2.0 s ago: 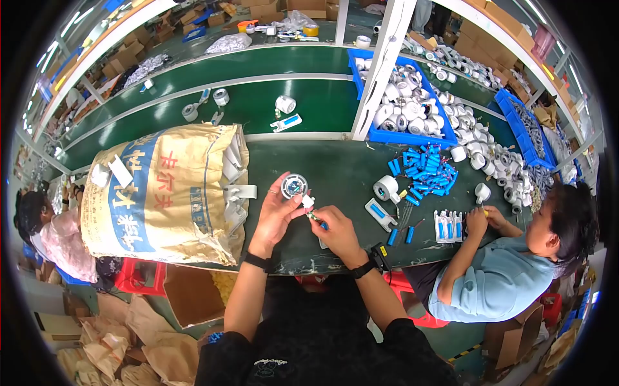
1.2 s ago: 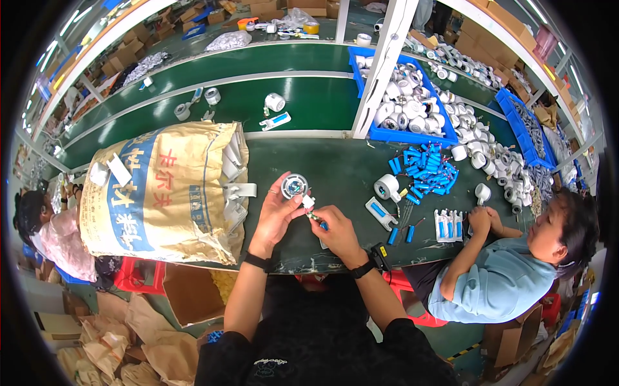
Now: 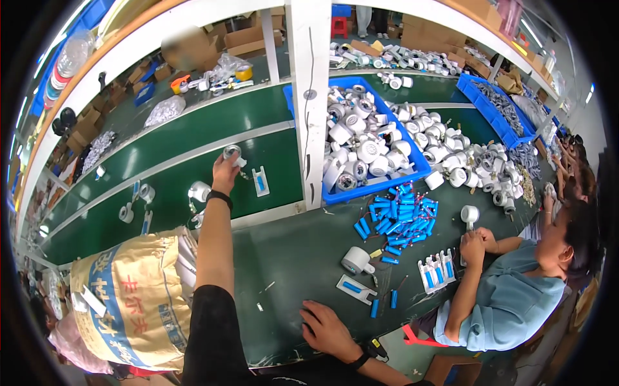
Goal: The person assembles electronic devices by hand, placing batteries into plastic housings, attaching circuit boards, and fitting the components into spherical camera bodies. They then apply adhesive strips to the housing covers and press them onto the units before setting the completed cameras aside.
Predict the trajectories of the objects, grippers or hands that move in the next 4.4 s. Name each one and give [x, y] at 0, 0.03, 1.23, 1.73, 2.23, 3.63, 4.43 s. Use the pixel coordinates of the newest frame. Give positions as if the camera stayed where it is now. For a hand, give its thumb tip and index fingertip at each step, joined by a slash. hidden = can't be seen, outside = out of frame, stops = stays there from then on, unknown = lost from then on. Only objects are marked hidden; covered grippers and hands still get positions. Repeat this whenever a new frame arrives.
white round camera body wired to a battery housing: [233, 154] [234, 154] [170, 189] stops
white round camera body wired to a battery housing: [356, 260] [356, 260] [287, 270] [269, 287] [260, 285] [270, 268] [271, 265]
left hand: [236, 151]/[233, 150] [236, 152]/[233, 150] [294, 269]/[280, 258] [271, 280]/[261, 278] [264, 291]/[252, 274] [279, 275]/[257, 268] [279, 275]/[257, 267]
right hand: [306, 327]/[303, 311] [306, 327]/[303, 312] [311, 307]/[309, 290] [286, 306]/[286, 293] [291, 303]/[294, 294] [294, 297]/[299, 292] [293, 297]/[299, 292]

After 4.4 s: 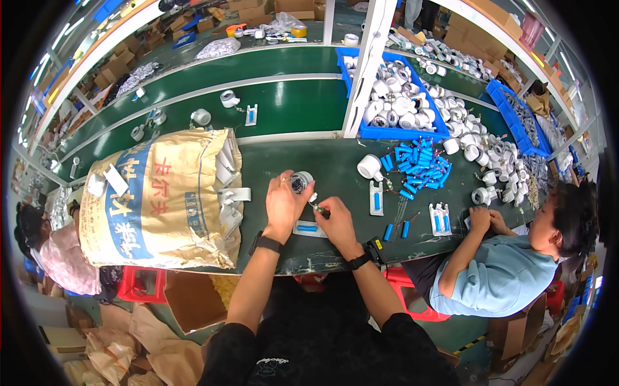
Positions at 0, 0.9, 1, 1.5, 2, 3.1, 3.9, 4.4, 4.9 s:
white round camera body wired to a battery housing: [301, 182] [267, 89] [264, 93] [248, 94] stops
white round camera body wired to a battery housing: [368, 166] [368, 166] [368, 166] [368, 166] [345, 169] [290, 229] [295, 218] [288, 210] [291, 209]
left hand: [311, 184]/[293, 173] [278, 88]/[262, 88] [274, 90]/[258, 91] [340, 132]/[328, 132] [346, 174]/[333, 157] [302, 237]/[282, 219] [306, 230]/[290, 201] [296, 221]/[281, 197] [289, 213]/[276, 199]
right hand: [316, 212]/[323, 207] [324, 241]/[329, 224] [323, 243]/[328, 227] [326, 236]/[329, 223] [324, 236]/[324, 228] [336, 240]/[331, 218] [320, 241]/[325, 211] [322, 242]/[327, 219] [319, 222]/[323, 215]

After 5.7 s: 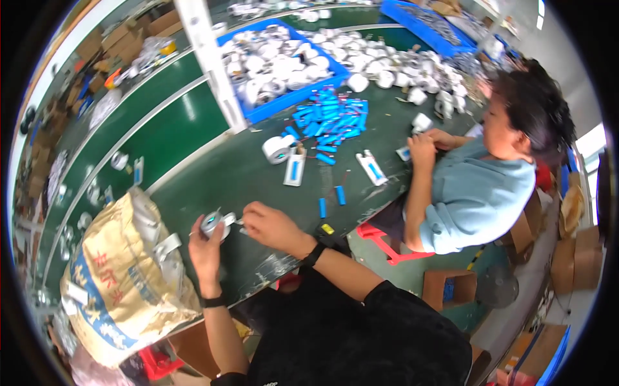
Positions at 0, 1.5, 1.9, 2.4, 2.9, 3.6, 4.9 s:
white round camera body wired to a battery housing: [214, 225] [214, 222] [214, 222] [214, 221] [213, 222] [214, 223] [160, 130]
left hand: [219, 223]/[206, 214] [225, 225]/[202, 214] [226, 225]/[202, 214] [226, 224]/[202, 213] [226, 225]/[202, 214] [226, 226]/[202, 215] [169, 129]/[147, 126]
right hand: [251, 227]/[251, 223] [254, 225]/[255, 221] [254, 224]/[251, 215] [255, 225]/[252, 215] [253, 225]/[252, 219] [253, 227]/[252, 219] [271, 245]/[265, 224]

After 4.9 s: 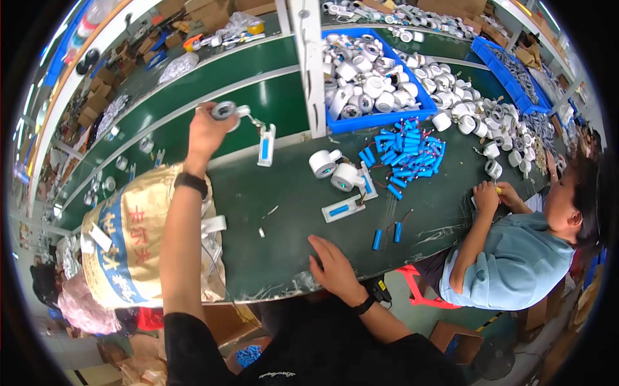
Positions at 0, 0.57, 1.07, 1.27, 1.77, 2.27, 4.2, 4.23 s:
white round camera body wired to a battery housing: [225, 114] [226, 114] [175, 168] stops
white plastic housing with blue battery: [343, 208] [343, 208] [343, 224] [342, 228] [344, 216] stops
white plastic cover with adhesive strip: hidden hidden [206, 227] [206, 227] [212, 223] [254, 236] [286, 263] [285, 263]
yellow adhesive backing strip: hidden hidden hidden hidden hidden [257, 237] [292, 262] [291, 261]
left hand: [235, 116]/[212, 107] [239, 116]/[223, 121] [338, 242]/[329, 228] [326, 265]/[313, 248] [211, 234]/[204, 214] [236, 227]/[260, 224] [280, 259]/[303, 249] [280, 259]/[302, 249]
right hand: [311, 259]/[312, 238] [312, 262]/[307, 244] [347, 239]/[362, 220] [337, 239]/[357, 214] [271, 236]/[258, 216] [284, 249]/[275, 240] [302, 274]/[296, 269] [302, 274]/[296, 269]

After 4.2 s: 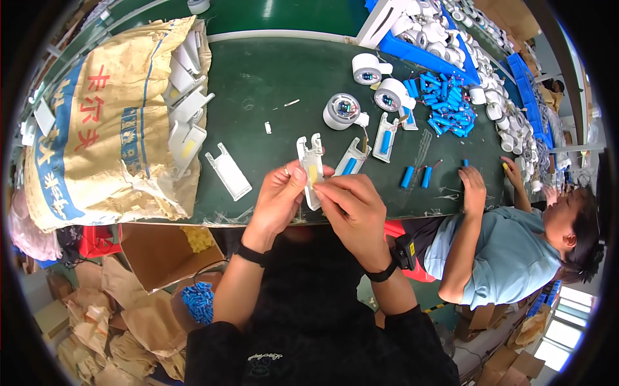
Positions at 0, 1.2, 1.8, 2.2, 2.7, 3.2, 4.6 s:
white plastic cover with adhesive strip: [310, 171] [400, 162] [454, 171] [462, 174] stops
white plastic cover with adhesive strip: [229, 173] [229, 173] [229, 173] [229, 173] [244, 173] [290, 183] [300, 182]
yellow adhesive backing strip: hidden hidden hidden [229, 177] [250, 175] [290, 189] [361, 183]
left hand: [297, 166]/[323, 162] [383, 145]/[381, 149] [399, 162]/[394, 140] [238, 192]/[199, 155] [204, 178]/[222, 159] [264, 159]/[299, 151] [278, 159]/[310, 161]
right hand: [321, 194]/[319, 185] [401, 226]/[409, 223] [437, 180]/[450, 180] [398, 174]/[410, 157] [258, 199]/[277, 183] [297, 208]/[298, 191] [357, 191]/[361, 185]

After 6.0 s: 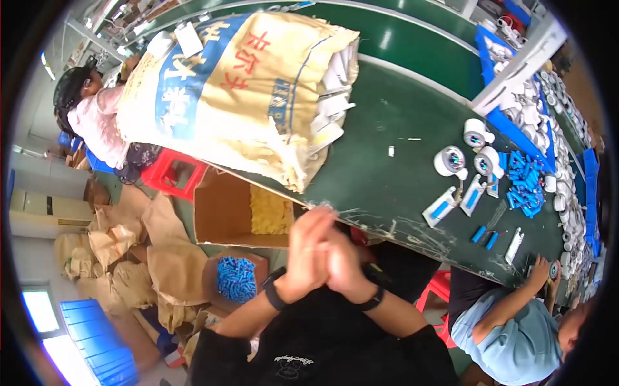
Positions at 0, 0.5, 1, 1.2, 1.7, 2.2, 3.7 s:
white plastic cover with adhesive strip: hidden hidden hidden hidden hidden [352, 157] [386, 195]
white plastic cover: hidden hidden hidden [325, 99] [359, 103] [351, 110] [351, 110]
left hand: [329, 238]/[331, 212] [225, 222]/[221, 199] [328, 158]/[331, 141] [321, 138]/[313, 125] [359, 119]/[351, 113] [346, 187]/[352, 186] [375, 171]/[403, 188]
right hand: [325, 230]/[311, 222] [256, 220]/[261, 219] [257, 232]/[260, 213] [251, 237]/[251, 217] [305, 236]/[305, 234] [387, 172]/[395, 154] [387, 212]/[389, 203]

